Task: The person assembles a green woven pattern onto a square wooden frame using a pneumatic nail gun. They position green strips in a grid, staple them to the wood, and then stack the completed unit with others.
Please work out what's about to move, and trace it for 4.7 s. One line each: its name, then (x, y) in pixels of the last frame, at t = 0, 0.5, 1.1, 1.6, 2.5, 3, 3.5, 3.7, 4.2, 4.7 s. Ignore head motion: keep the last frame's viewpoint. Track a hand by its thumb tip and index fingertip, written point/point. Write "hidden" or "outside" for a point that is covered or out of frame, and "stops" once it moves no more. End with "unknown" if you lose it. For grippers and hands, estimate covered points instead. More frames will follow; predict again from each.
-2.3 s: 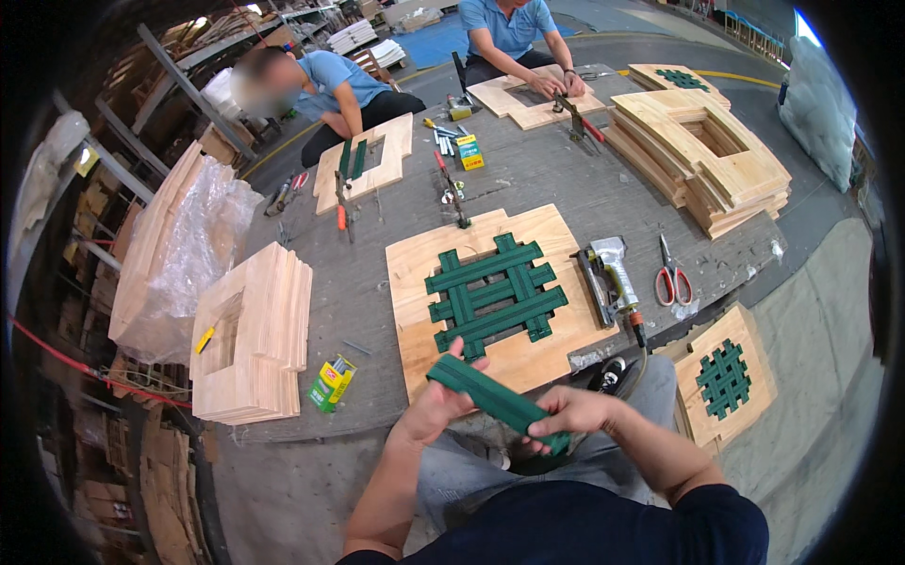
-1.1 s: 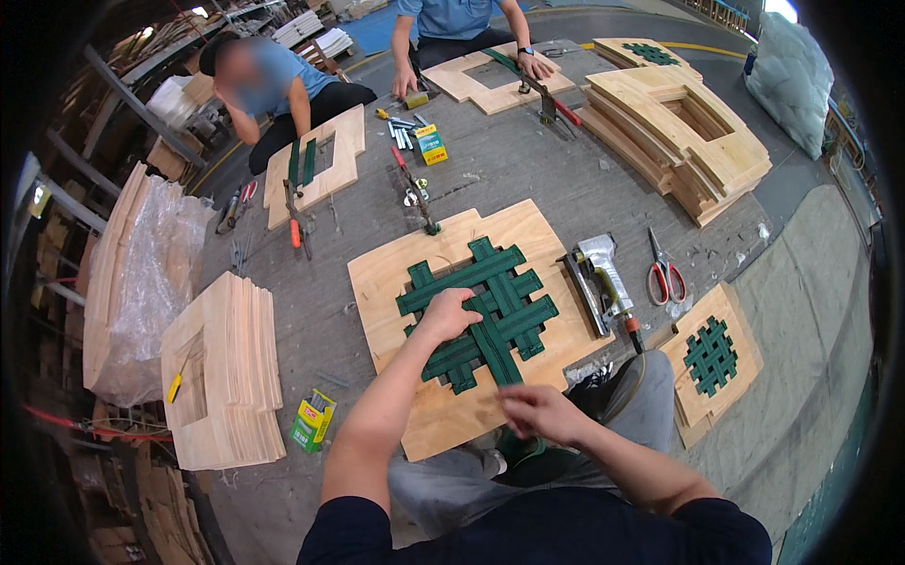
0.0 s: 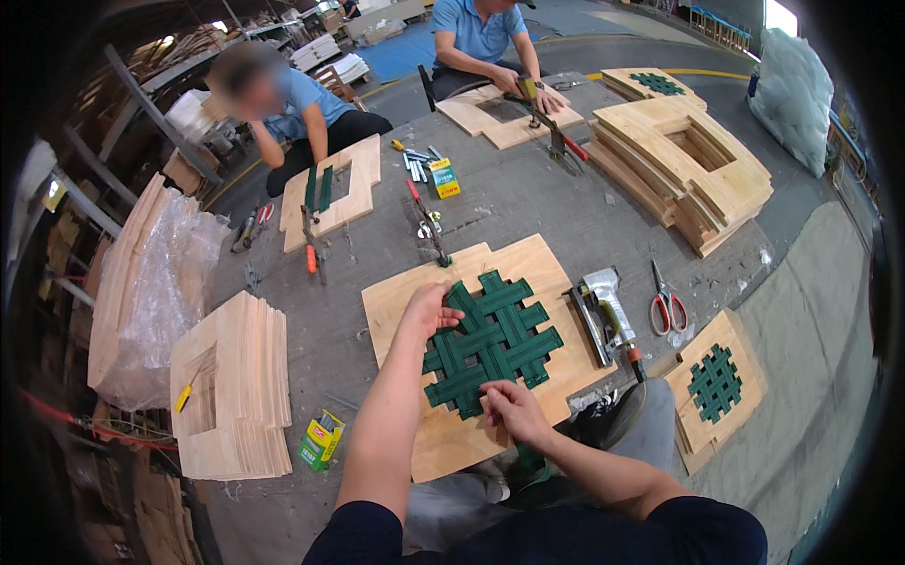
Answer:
pneumatic staple gun: (604, 314) (604, 314) (604, 314) (604, 314) (604, 314) (604, 314) (604, 314) (599, 311) (521, 289) (468, 294)
left hand: (448, 282)/(454, 289) (456, 296)/(464, 298) (453, 297)/(457, 302) (450, 303)/(446, 300) (475, 313)/(460, 292) stops
right hand: (487, 392)/(478, 393) (476, 300)/(475, 292) (467, 303)/(465, 294) (461, 300)/(459, 297) (466, 275)/(468, 270) (467, 280)/(470, 275) (615, 297)/(624, 298) (605, 311)/(612, 306) (516, 272)/(524, 268) (460, 281)/(471, 276)

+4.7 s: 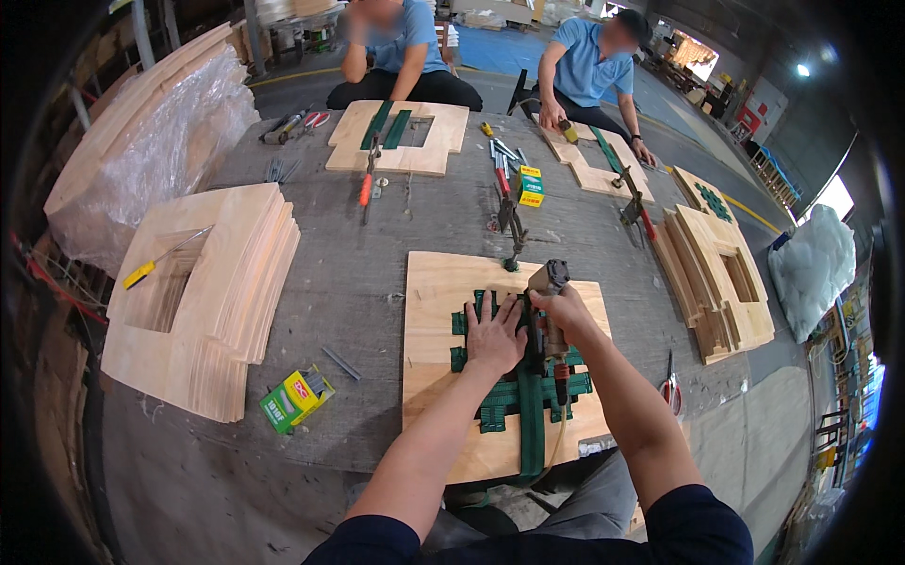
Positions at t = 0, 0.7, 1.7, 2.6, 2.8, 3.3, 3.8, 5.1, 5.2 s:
green webbing strap: (532, 403) (531, 403) (527, 404) (519, 427) (532, 449) (525, 446) (523, 472) (506, 436) (503, 436)
pneumatic staple gun: (547, 311) (533, 312) (547, 311) (619, 348) stops
left hand: (523, 328)/(516, 298) (514, 324)/(513, 308) (504, 321)/(502, 308) (522, 476)/(518, 488) (537, 507)/(530, 521) (503, 467)/(543, 433) (508, 463)/(537, 446) (524, 503)/(536, 490) (512, 491)/(510, 480)
right hand: (529, 291)/(535, 291) (519, 295)/(525, 294) (523, 294)/(529, 292) (589, 376)/(587, 377) (532, 423)/(512, 437) (518, 464)/(508, 479) (521, 499)/(512, 514) (504, 478)/(510, 481) (499, 476)/(504, 477)

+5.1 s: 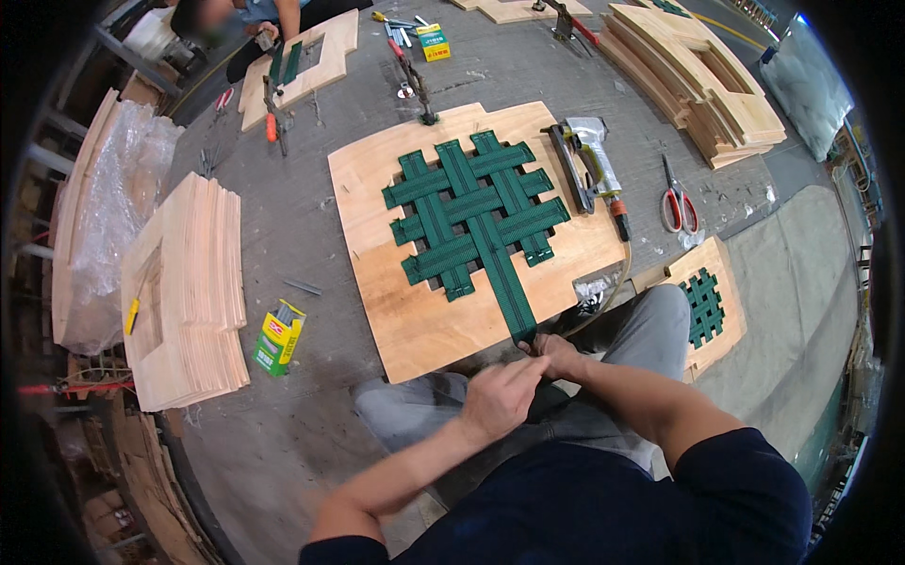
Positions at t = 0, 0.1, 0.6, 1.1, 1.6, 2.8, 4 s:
green webbing strap: (511, 299) (509, 301) (508, 297) (506, 295) (515, 291) (525, 286) (477, 320)
pneumatic staple gun: (585, 162) (585, 162) (585, 162) (582, 159) (613, 221) (505, 328) (531, 308)
left hand: (531, 375)/(541, 355) (519, 362)/(516, 350) (528, 327)/(531, 344) (526, 326)/(530, 342) (538, 324)/(537, 339) (545, 329)/(544, 317) (468, 209)/(477, 216)
right hand: (521, 348)/(533, 349) (516, 347)/(526, 346) (527, 370)/(531, 362) (584, 163)/(594, 157) (600, 194)/(604, 204) (511, 308)/(523, 311) (523, 298)/(534, 301)

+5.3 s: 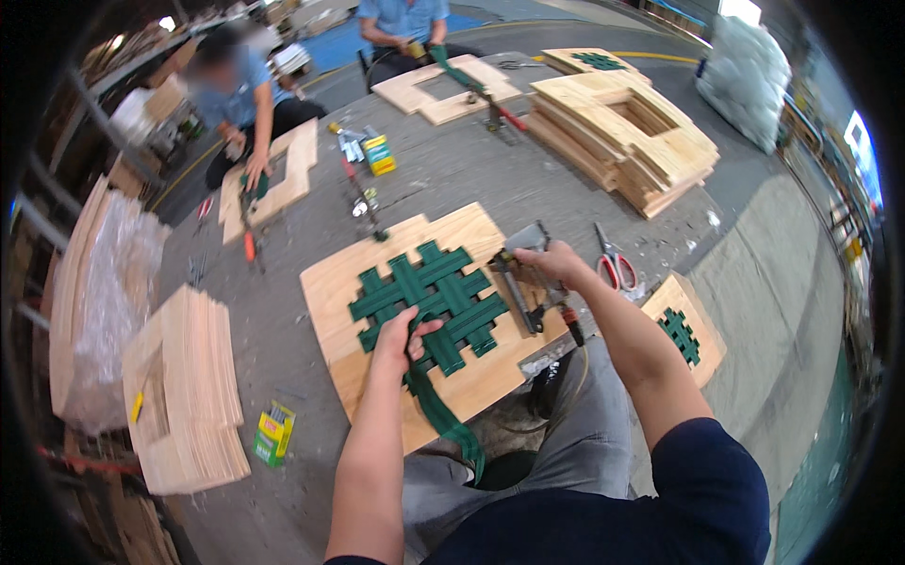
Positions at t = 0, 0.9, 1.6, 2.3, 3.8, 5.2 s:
green webbing strap: (436, 407) (432, 421) (437, 423) (446, 450) (388, 355) (448, 467)
wooden frame with green woven webbing: (427, 304) (427, 304) (427, 304) (427, 304) (427, 304) (426, 324)
pneumatic staple gun: (530, 275) (569, 241) stops
red-handled scissors: (612, 261) (550, 303) (472, 359) (585, 245) hidden (595, 266)
red-handled toggle clamp: (363, 201) (363, 201) (363, 201) (363, 201) (361, 220) (346, 175)
left hand: (410, 309)/(417, 317) (393, 321)/(400, 334) (395, 336)/(400, 348) (405, 432)/(417, 418) (382, 328)/(376, 321) (404, 439)/(432, 438)
right hand: (511, 256)/(535, 264) (552, 307)/(551, 284) (487, 366)/(483, 344) (575, 255)/(582, 247) (333, 166)/(339, 172) (498, 287)/(493, 291)

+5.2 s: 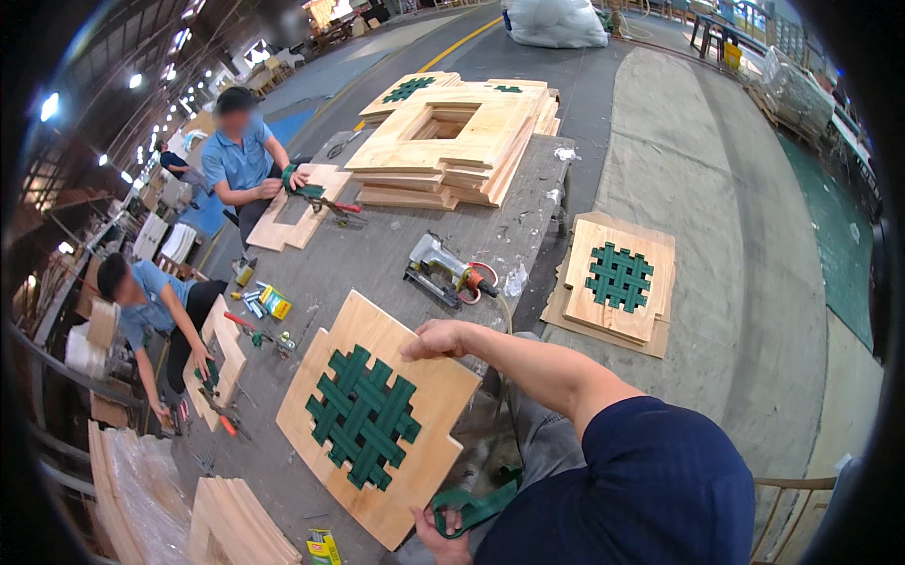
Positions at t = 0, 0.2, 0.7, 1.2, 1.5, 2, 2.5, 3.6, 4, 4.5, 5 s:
green webbing strap: (474, 506) (467, 511) (460, 482) (482, 466) (469, 498) (479, 510) outside stops
wooden frame with green woven webbing: (363, 415) (363, 424) (477, 294) (681, 242) (658, 245) (621, 257) (614, 285) stops
yellow-handled screwdriver: outside outside outside outside outside outside outside outside outside (287, 506) (281, 498)
bare wooden frame with square opening: (226, 540) (226, 540) (226, 540) (226, 540) (226, 540) (226, 540) (226, 540) outside outside outside outside
left hand: (411, 506)/(432, 494) (402, 514)/(423, 494) (426, 451)/(429, 423) (460, 415)/(469, 406) (446, 455)/(455, 451) (464, 465)/(468, 472) (453, 491)/(460, 494) outside stops
right hand: (400, 356)/(403, 358) (402, 370)/(398, 365) (599, 269)/(567, 271) (724, 295)/(714, 282) (674, 275)/(670, 273) (617, 300)/(612, 303) (606, 326)/(600, 334) (213, 538)/(203, 539) (211, 540)/(209, 536) (262, 457)/(258, 456) (292, 461)/(290, 458)

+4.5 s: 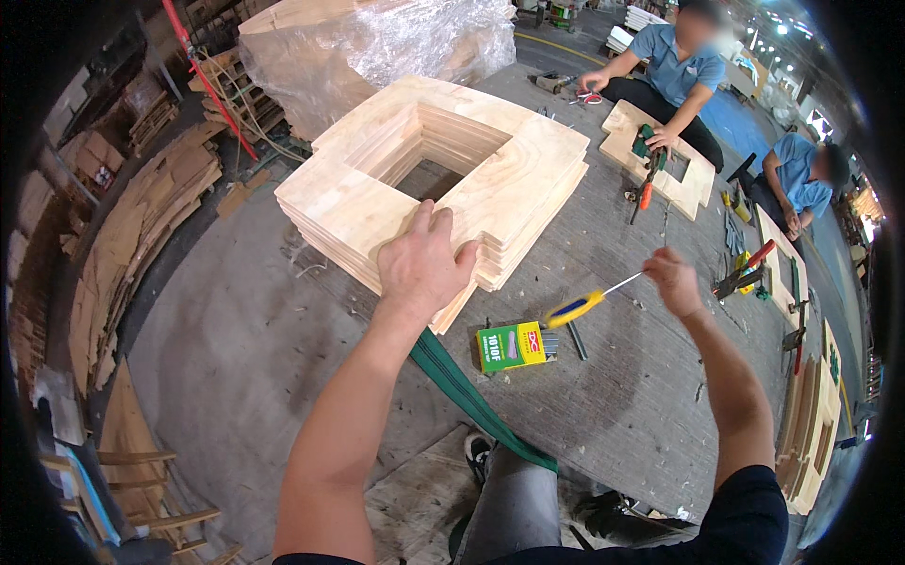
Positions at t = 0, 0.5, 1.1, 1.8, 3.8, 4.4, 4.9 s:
yellow-handled screwdriver: (594, 298) (589, 278) (488, 320) stops
bare wooden frame with square opening: (428, 155) (432, 157) (428, 156) (436, 155) (679, 415) (671, 411) (669, 406)
left hand: (469, 245)/(441, 212) (470, 248)/(444, 212) (466, 244)/(441, 208) (474, 246)/(443, 200) (589, 493)/(591, 496) (571, 455)/(563, 455) (584, 413)/(570, 397)
right hand: (648, 268)/(648, 261) (632, 302)/(633, 297) (585, 343)/(581, 344) (555, 292)/(547, 272) (644, 502)/(645, 489) (652, 500)/(638, 501) (659, 502)/(641, 505)

